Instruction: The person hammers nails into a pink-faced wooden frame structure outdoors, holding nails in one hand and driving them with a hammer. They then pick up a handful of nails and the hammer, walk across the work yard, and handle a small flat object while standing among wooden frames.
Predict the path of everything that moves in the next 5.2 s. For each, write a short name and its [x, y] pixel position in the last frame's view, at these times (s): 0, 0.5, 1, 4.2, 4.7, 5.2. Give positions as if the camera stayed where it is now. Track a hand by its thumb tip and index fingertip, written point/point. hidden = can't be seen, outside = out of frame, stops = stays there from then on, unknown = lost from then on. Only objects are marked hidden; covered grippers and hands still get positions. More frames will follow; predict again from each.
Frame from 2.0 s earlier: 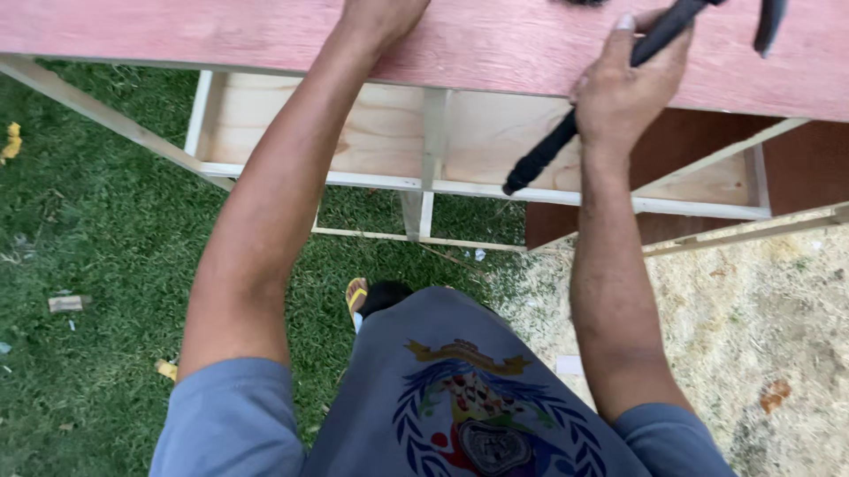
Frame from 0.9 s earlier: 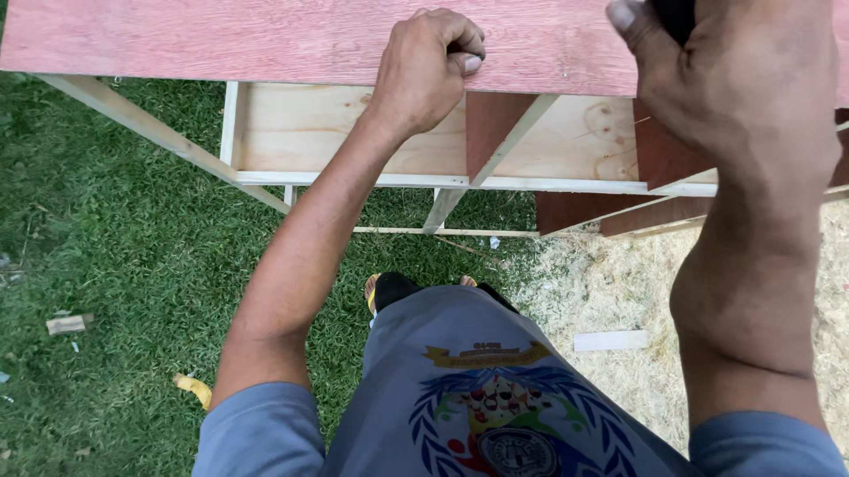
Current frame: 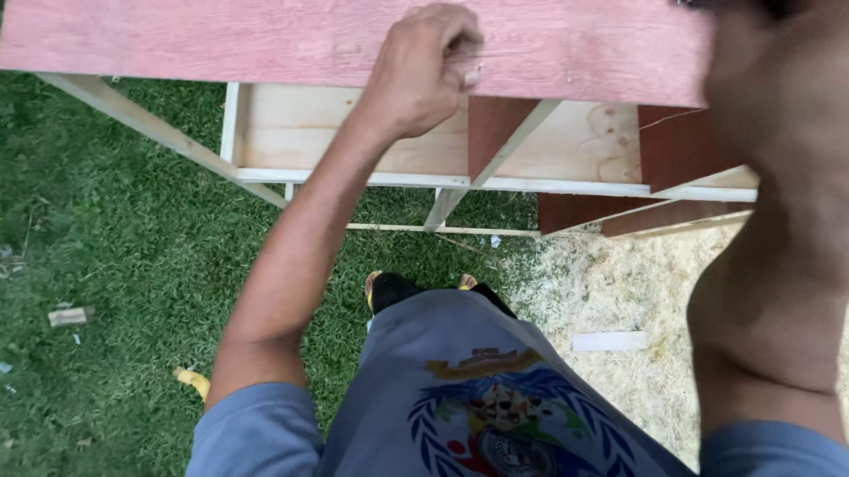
black claw hammer: [776, 11] [755, 175] hidden [761, 80] stops
left hand: [464, 75]/[470, 52] [460, 78]/[456, 3] [452, 74]/[454, 4] unknown
right hand: [710, 30]/[708, 15] [656, 48]/[655, 34] unknown

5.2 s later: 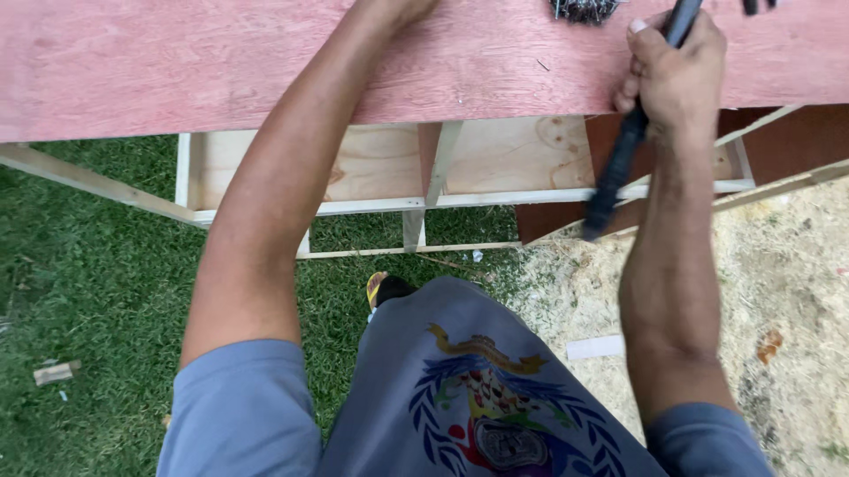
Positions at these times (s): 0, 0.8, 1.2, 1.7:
black claw hammer: [650, 86] [611, 99] [629, 85] [639, 68]
right hand: [641, 23]/[654, 27] outside/[552, 19] outside outside/[566, 28]

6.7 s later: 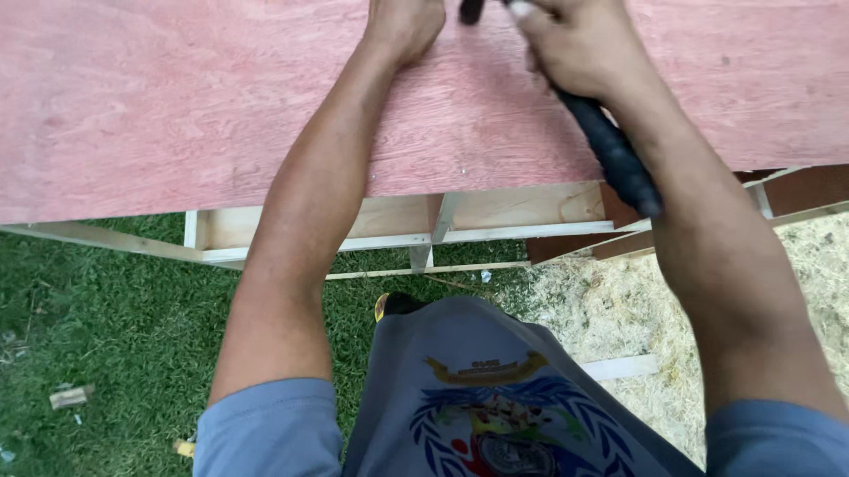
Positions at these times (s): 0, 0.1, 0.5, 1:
black claw hammer: [564, 86] [612, 88] [668, 102] [657, 106]
round clump of nails on a magnet: hidden [573, 51] [573, 51] [594, 43]
right hand: [530, 14]/[535, 42] [581, 0]/[582, 36] [704, 58]/[664, 47] [699, 53]/[661, 44]

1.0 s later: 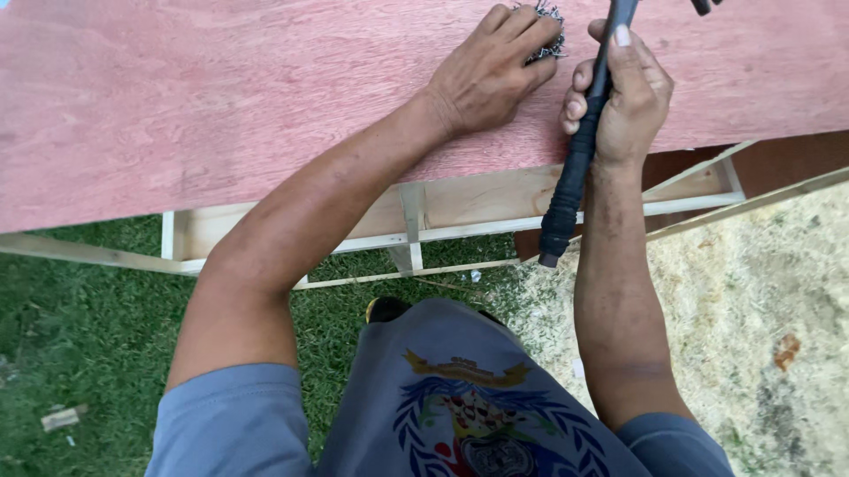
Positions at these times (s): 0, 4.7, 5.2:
black claw hammer: [597, 90] [602, 35] [573, 104]
round clump of nails on a magnet: [541, 34] [535, 39] [388, 55]
left hand: [532, 80]/[541, 64] [535, 6]/outside unknown
right hand: [628, 36]/[595, 30] outside [591, 35]/[575, 30]

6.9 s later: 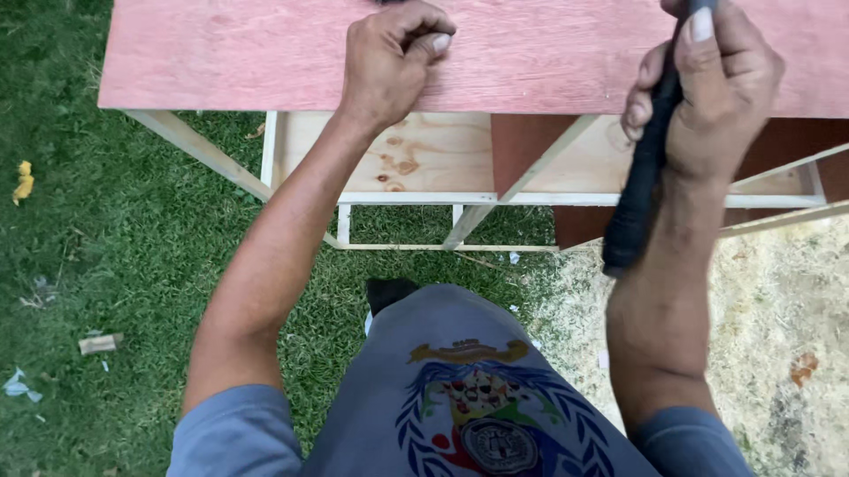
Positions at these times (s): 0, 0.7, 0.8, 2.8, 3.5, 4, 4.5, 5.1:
black claw hammer: [666, 93] [610, 124] [620, 123] [542, 132] [525, 65] [528, 73] [529, 74] [481, 119]
round clump of nails on a magnet: [391, 1] hidden hidden hidden outside outside outside outside
small steel nail: [448, 37] [443, 79] [444, 79] hidden hidden hidden hidden hidden
left hand: [441, 36]/[452, 31] [431, 80]/[433, 78] [431, 80]/[432, 78] [443, 123]/[412, 55] outside unknown
right hand: [692, 24]/[654, 25] [594, 65]/[578, 50] [596, 56]/[581, 41] [517, 89]/[518, 68] outside/[504, 7] [532, 6]/[515, 21] [529, 8]/[514, 21] [450, 70]/[448, 62]

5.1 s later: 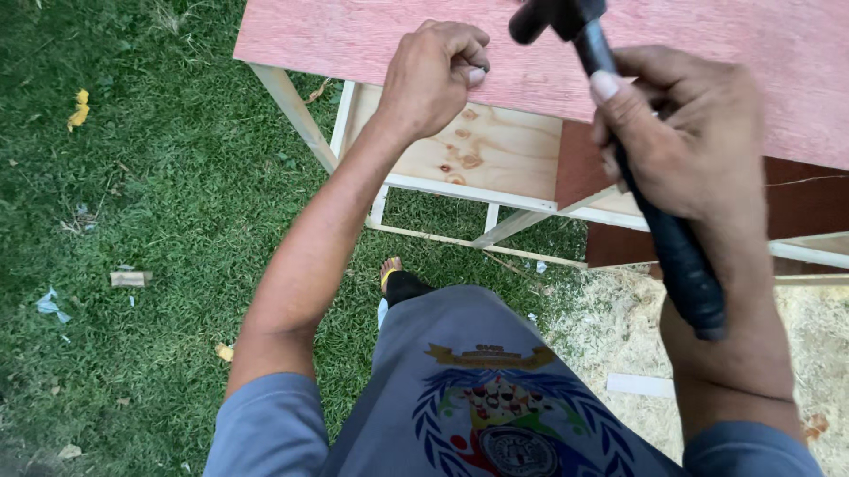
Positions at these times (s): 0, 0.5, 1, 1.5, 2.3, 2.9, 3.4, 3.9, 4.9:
black claw hammer: [626, 139] [610, 152] [637, 152] [676, 148] [618, 128] [620, 72] [610, 97] [611, 95] [476, 137]
left hand: [470, 71]/[475, 64] [470, 72]/[477, 75] [466, 80]/[469, 73] [441, 73]/[440, 40] [437, 75]/[437, 42] outside unknown
right hand: [610, 85]/[602, 75] [577, 82]/[570, 70] [642, 107]/[630, 84] [651, 122]/[644, 93] [592, 96]/[578, 94] [669, 16]/[633, 25] [658, 35]/[630, 42] [654, 20]/[629, 34] [454, 77]/[460, 80]

